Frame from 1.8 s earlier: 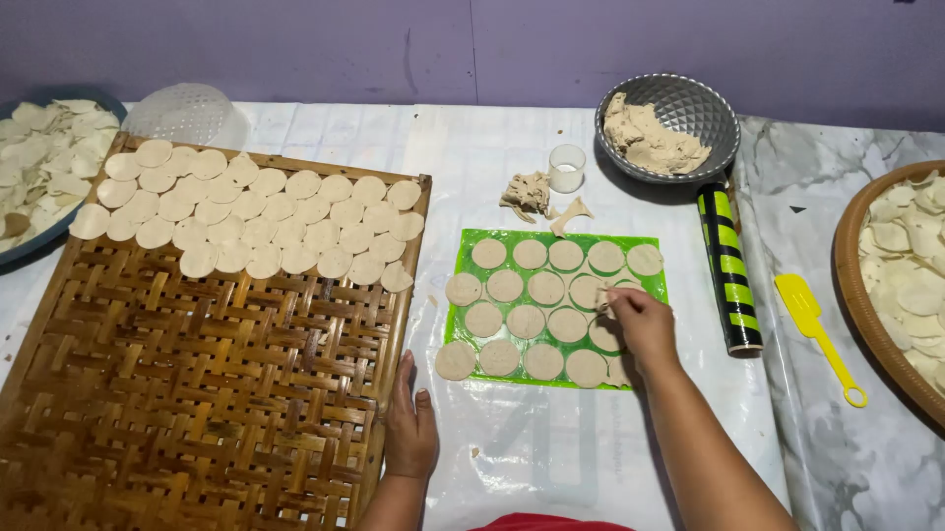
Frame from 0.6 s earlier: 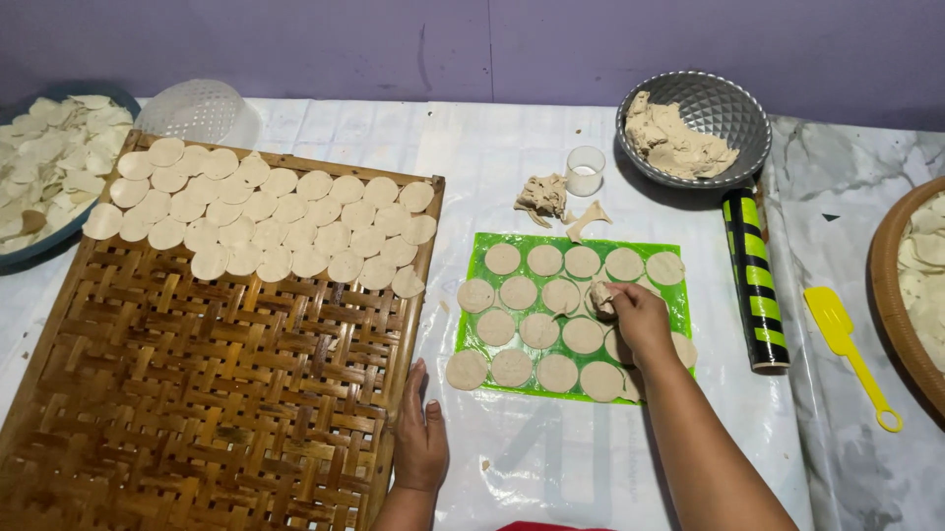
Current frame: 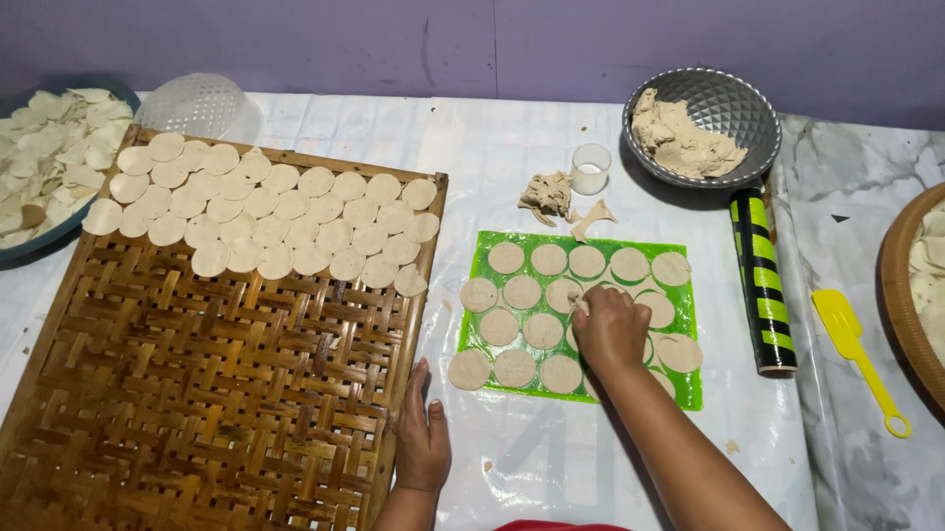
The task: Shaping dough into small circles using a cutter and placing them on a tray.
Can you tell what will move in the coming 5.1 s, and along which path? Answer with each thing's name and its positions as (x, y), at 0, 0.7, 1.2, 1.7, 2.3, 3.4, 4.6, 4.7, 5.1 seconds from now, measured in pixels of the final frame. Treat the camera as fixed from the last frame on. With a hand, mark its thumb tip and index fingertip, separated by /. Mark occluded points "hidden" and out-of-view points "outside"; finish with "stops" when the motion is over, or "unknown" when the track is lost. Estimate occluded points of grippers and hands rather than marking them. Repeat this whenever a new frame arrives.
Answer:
bunch of dough trimmings: (580, 302) (589, 273) (650, 249) (727, 252) (694, 276) (659, 308) (675, 376) (678, 371) (639, 369)
right hand: (579, 310)/(589, 301) (585, 290)/(594, 261) (652, 251)/(662, 243) (732, 258)/(745, 246) (689, 280)/(706, 273) (691, 305)/(679, 298) (696, 367)/(684, 361) (695, 363)/(682, 359) (636, 364)/(638, 354)

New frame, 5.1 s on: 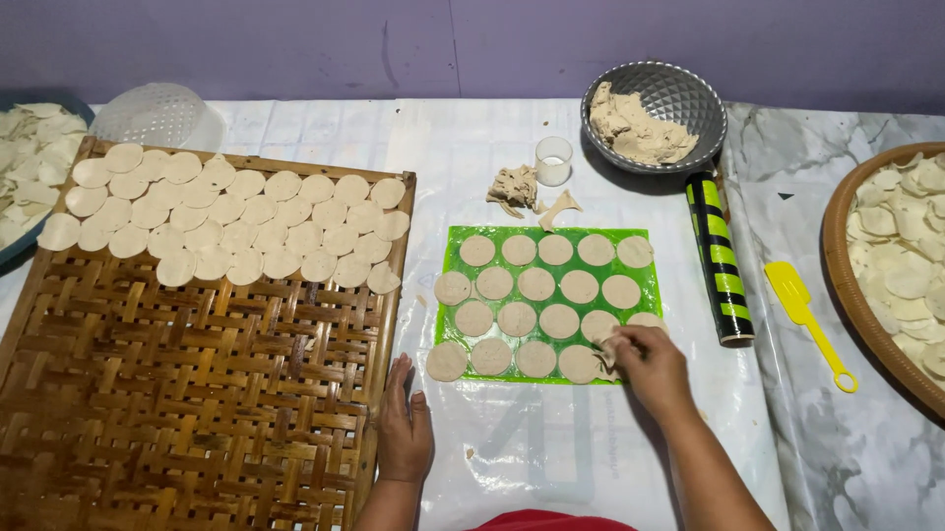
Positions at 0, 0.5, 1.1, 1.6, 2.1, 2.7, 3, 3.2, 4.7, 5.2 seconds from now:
yellow plastic spatula: (805, 316) (805, 316) (805, 316) (797, 304) (799, 355) (694, 385) (700, 373) (699, 368) hidden hidden
bunch of dough trimmings: (611, 351) (605, 374) (546, 204) (553, 207) stops
dough circle: (647, 324) (647, 324) (647, 324) (647, 324) (647, 324) (647, 324) (647, 324) (650, 322) (171, 292) (146, 280)
left hand: (416, 389)/(404, 359) (416, 388)/(404, 358) (418, 389)/(407, 360) (411, 386)/(404, 358) (405, 380)/(398, 353) (593, 358)/(586, 328) (663, 359)/(654, 328) (652, 337)/(644, 325) (150, 277)/(146, 276) (117, 272)/(112, 270)
right hand: (608, 347)/(609, 337) (602, 382)/(612, 362) (552, 214)/(569, 183) (768, 304)/(774, 288) (797, 378)/(811, 348) (717, 411)/(700, 377) (721, 401)/(705, 364) (719, 399)/(706, 362) unknown

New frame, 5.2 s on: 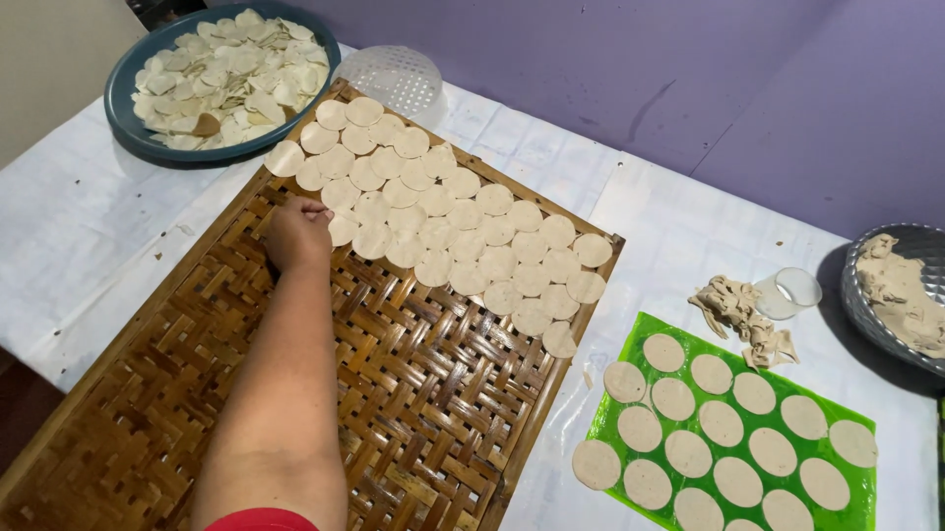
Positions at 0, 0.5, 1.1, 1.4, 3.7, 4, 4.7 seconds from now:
dough circle: (824, 484) (824, 484) (824, 484) (824, 484) (306, 207) (321, 219) (321, 219)
left hand: (329, 216)/(325, 211) (414, 236)/(411, 223) (798, 516)/(815, 472) (828, 529)/(830, 490) (283, 194)/(283, 192) (368, 217)/(352, 200) outside/(777, 505)

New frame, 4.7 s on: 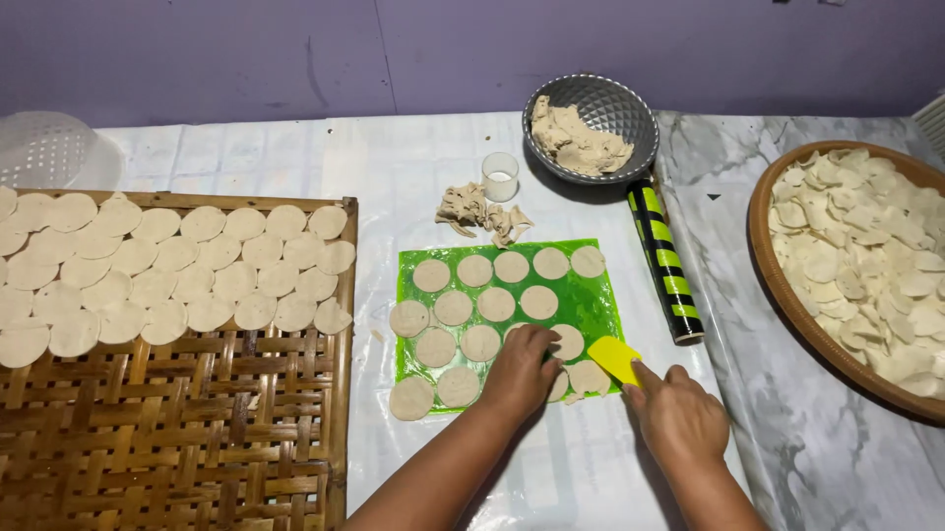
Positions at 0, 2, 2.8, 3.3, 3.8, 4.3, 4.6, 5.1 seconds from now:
yellow plastic spatula: (629, 372) hidden hidden (627, 351) (674, 404) stops
dough circle: (567, 342) outside outside stops
left hand: (558, 363)/(555, 339) outside outside (387, 357)/(371, 327) (573, 415)/(568, 385) (581, 404)/(582, 397) (586, 405)/(594, 386) (607, 437)/(596, 386)

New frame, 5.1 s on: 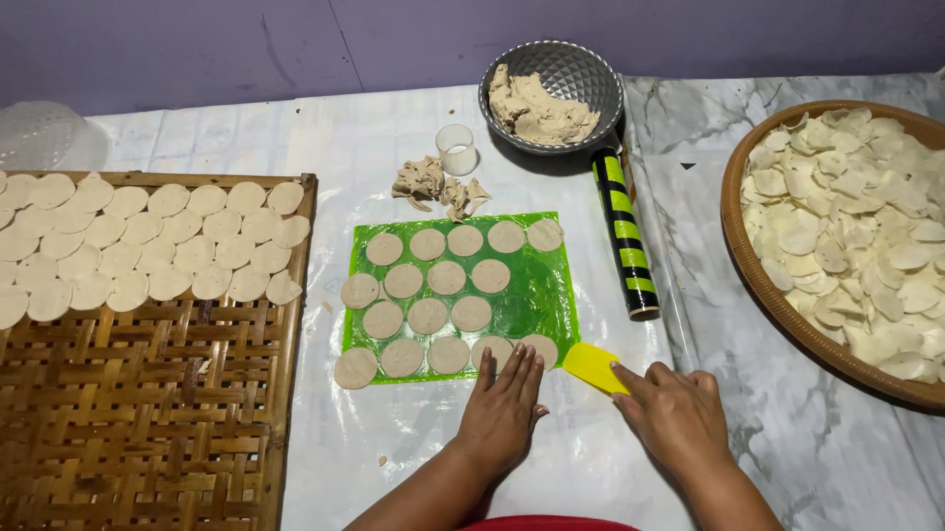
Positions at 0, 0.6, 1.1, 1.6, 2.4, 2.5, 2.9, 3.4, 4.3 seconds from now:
yellow plastic spatula: (613, 379) (607, 374) (600, 363) (597, 367) (594, 361) (595, 360) (592, 359) (564, 382) (567, 374)
dough circle: (540, 351) (540, 351) (541, 347) (393, 329) (261, 320) (262, 318) (270, 316) stops
dough circle: (490, 353) (490, 353) (490, 353) (490, 353) (490, 353) (490, 353) (490, 353) (490, 353) (407, 341)
left hand: (545, 406)/(537, 356) (554, 396)/(528, 341) (546, 356)/(536, 348) (386, 331)/(384, 330) (246, 316)/(241, 311) (241, 318)/(238, 312) (251, 320)/(226, 297) (524, 398)/(500, 360) (392, 333)/(393, 330)
right hand: (617, 401)/(614, 364) (609, 394)/(604, 357) (604, 385)/(602, 349) (594, 389)/(599, 359) (600, 384)/(599, 360) (603, 382)/(604, 354) (593, 385)/(600, 355) (568, 404)/(569, 367) (565, 395)/(571, 364)

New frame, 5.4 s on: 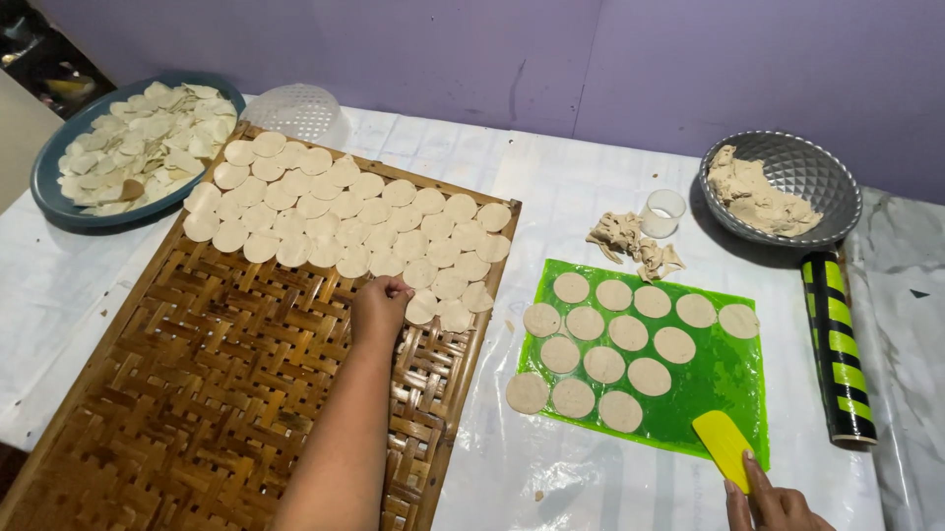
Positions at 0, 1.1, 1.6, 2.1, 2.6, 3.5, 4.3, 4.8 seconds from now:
yellow plastic spatula: (735, 465) (694, 471) (715, 453) (708, 457) (708, 453) (715, 432) stops
dough circle: (620, 412) (620, 412) (610, 391) (430, 319) (394, 295) stops
dough circle: (648, 376) (648, 376) (648, 376) (648, 376) (648, 376) (648, 376) (508, 333) (369, 294)
left hand: (411, 294)/(405, 294) (653, 471)/(636, 416) (603, 392)/(599, 388) (424, 312)/(421, 308) (384, 286)/(378, 284) (659, 421)/(652, 376) (505, 322)/(502, 318) (358, 286)/(353, 284)
right hand: (738, 491)/(741, 469) (693, 494)/(699, 456) (708, 479)/(719, 451) (706, 478)/(715, 456) (707, 475)/(721, 451) (714, 457)/(727, 431) (707, 460)/(723, 431) (707, 461)/(725, 428)

